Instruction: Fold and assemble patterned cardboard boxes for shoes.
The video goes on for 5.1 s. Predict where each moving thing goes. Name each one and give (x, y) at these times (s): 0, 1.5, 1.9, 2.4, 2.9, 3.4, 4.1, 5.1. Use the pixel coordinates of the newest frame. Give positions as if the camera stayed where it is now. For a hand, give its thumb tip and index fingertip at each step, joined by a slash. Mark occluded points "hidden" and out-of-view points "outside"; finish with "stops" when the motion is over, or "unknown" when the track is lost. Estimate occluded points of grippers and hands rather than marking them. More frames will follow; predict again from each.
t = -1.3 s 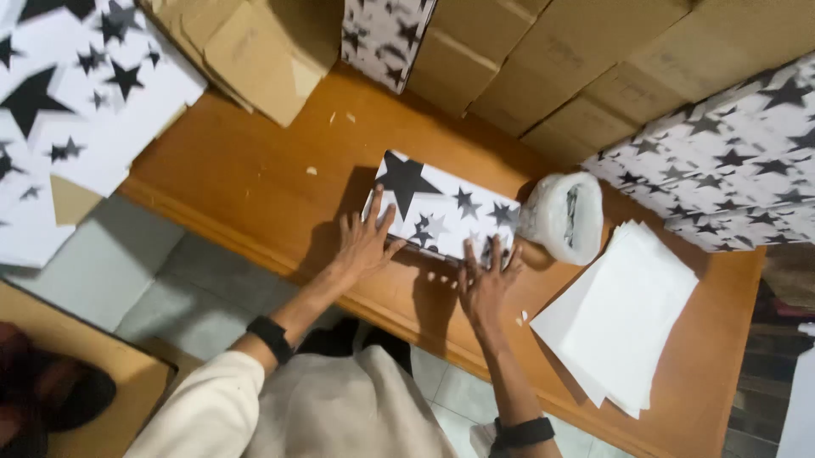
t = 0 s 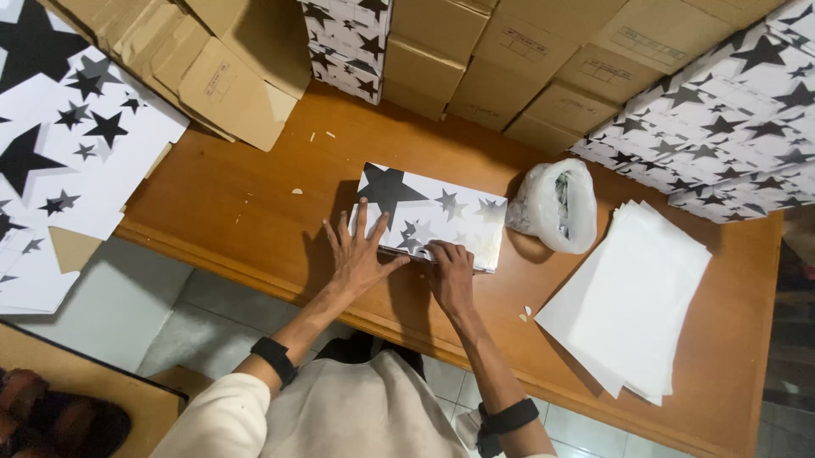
white shoe box with black stars: (430, 216) (379, 230) (375, 203) outside outside outside outside hidden
star-patterned folding shoe box: (70, 146) (70, 146) (70, 146) (70, 146) (70, 146) (70, 146) outside (474, 169)
left hand: (407, 262)/(385, 213) (395, 297)/(351, 258) (363, 294)/(327, 250) (250, 50)/outside outside (172, 151)/(134, 123) (12, 215)/outside (372, 177)/(382, 175)
right hand: (430, 264)/(430, 245) (420, 284)/(439, 256) (422, 288)/(441, 245) (359, 44)/(377, 10) (292, 39)/(310, 16) (208, 144)/(212, 125) (15, 53)/(41, 22) (532, 262)/(563, 243)

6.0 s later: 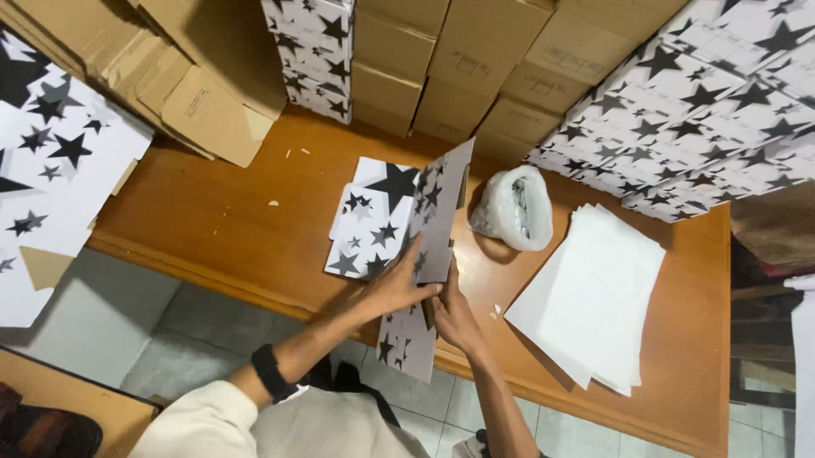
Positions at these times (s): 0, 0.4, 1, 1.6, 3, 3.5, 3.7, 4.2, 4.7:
star-patterned folding shoe box: (405, 242) (390, 243) (396, 240) (392, 240) (363, 237) (363, 229) (360, 219) (342, 224) (362, 221)
left hand: (437, 290)/(416, 231) (391, 276)/(400, 240) (393, 272)/(411, 234) (326, 223)/(341, 212) (330, 221)/(359, 219) (327, 265)/(334, 256) (359, 258)/(360, 240) (272, 232)/(283, 211) (309, 240)/(296, 205)
right hand: (433, 295)/(457, 249) (426, 312)/(446, 266) (428, 304)/(463, 260) (490, 268)/(512, 257) (467, 282)/(479, 263) (463, 270)/(476, 251) (405, 264)/(408, 253) (402, 279)/(422, 239) (429, 251)/(446, 232)

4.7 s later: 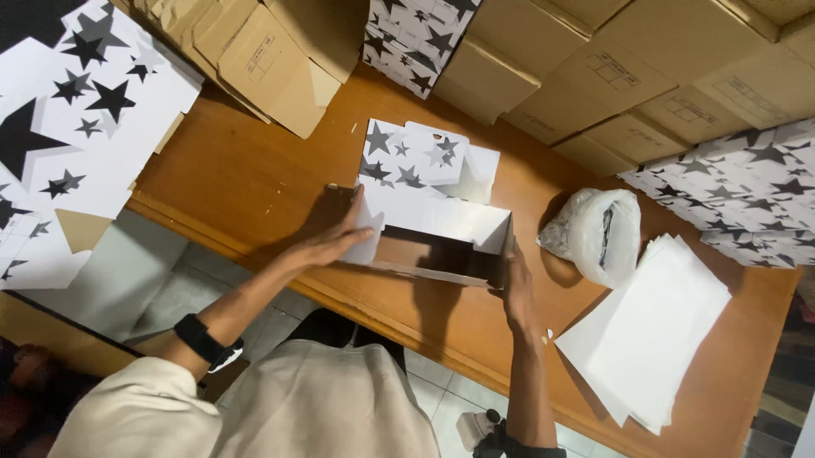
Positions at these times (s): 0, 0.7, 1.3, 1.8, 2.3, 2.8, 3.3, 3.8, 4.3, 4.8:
star-patterned folding shoe box: (429, 216) (432, 213) (436, 204) (434, 206) (468, 235) (487, 237) (515, 206) stops
white tissue paper sheet: (646, 331) (646, 331) (646, 331) (646, 331) (646, 331) (646, 331) (628, 304) (633, 300) (476, 239) (471, 228)
left hand: (371, 229)/(357, 186) (382, 220)/(343, 169) (385, 223)/(342, 172) (364, 210)/(343, 173) (368, 232)/(350, 192) (389, 230)/(367, 206) (437, 295)/(436, 248) (451, 291)/(426, 252) (420, 224)/(415, 224) (429, 222)/(426, 210)
right hand: (497, 260)/(513, 237) (454, 277)/(486, 234) (461, 256)/(504, 240) (491, 260)/(494, 250) (524, 280)/(527, 255) (420, 305)/(436, 263) (570, 363)/(574, 337) (627, 306)/(617, 294) (448, 343)/(452, 327) (513, 241)/(527, 216)

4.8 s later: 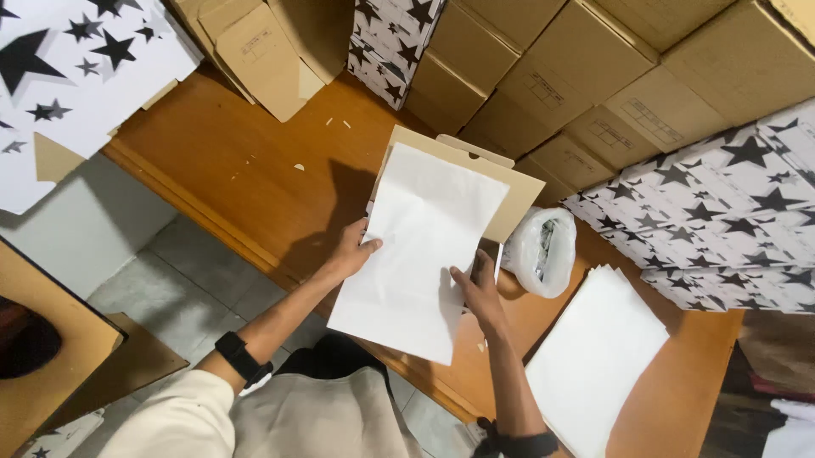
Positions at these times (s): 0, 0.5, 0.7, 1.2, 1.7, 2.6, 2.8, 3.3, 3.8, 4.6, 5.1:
star-patterned folding shoe box: (452, 204) (452, 204) (452, 204) (452, 204) (452, 204) (452, 204) (452, 204) (452, 204) (457, 247) (442, 266) (442, 264)
white tissue paper sheet: (418, 252) (431, 264) (421, 273) (416, 273) (415, 273) (422, 269) (413, 270) (414, 270) (424, 272) (424, 272) hidden
left hand: (381, 241)/(381, 230) (398, 247)/(393, 229) (399, 263)/(416, 258) (377, 272)/(400, 255) (390, 293)/(399, 278) (394, 297)/(387, 263) (391, 293)/(394, 253) (403, 267)/(416, 226) (391, 201)/(371, 167) (376, 252)/(345, 204) (347, 232)/(364, 209)
right hand: (455, 271)/(472, 252) (477, 267)/(507, 239) (438, 273)/(426, 258) (437, 304)/(429, 271) (518, 295)/(519, 288) (440, 297)/(446, 278) (431, 275)/(440, 251) (441, 283)/(440, 278) (514, 232)/(567, 205) (491, 292)/(521, 263) (502, 292)/(507, 264)

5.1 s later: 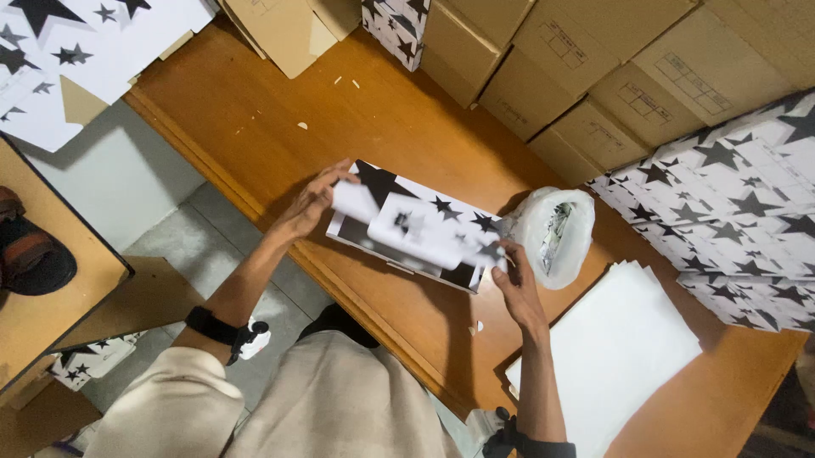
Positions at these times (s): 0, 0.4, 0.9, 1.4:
left hand: (324, 189)/(350, 168) (363, 260)/(362, 210) (375, 243)/(368, 202) (378, 246)/(373, 207)
right hand: (490, 267)/(500, 239) (448, 276)/(469, 255) (441, 272)/(462, 258) (439, 273)/(459, 258)

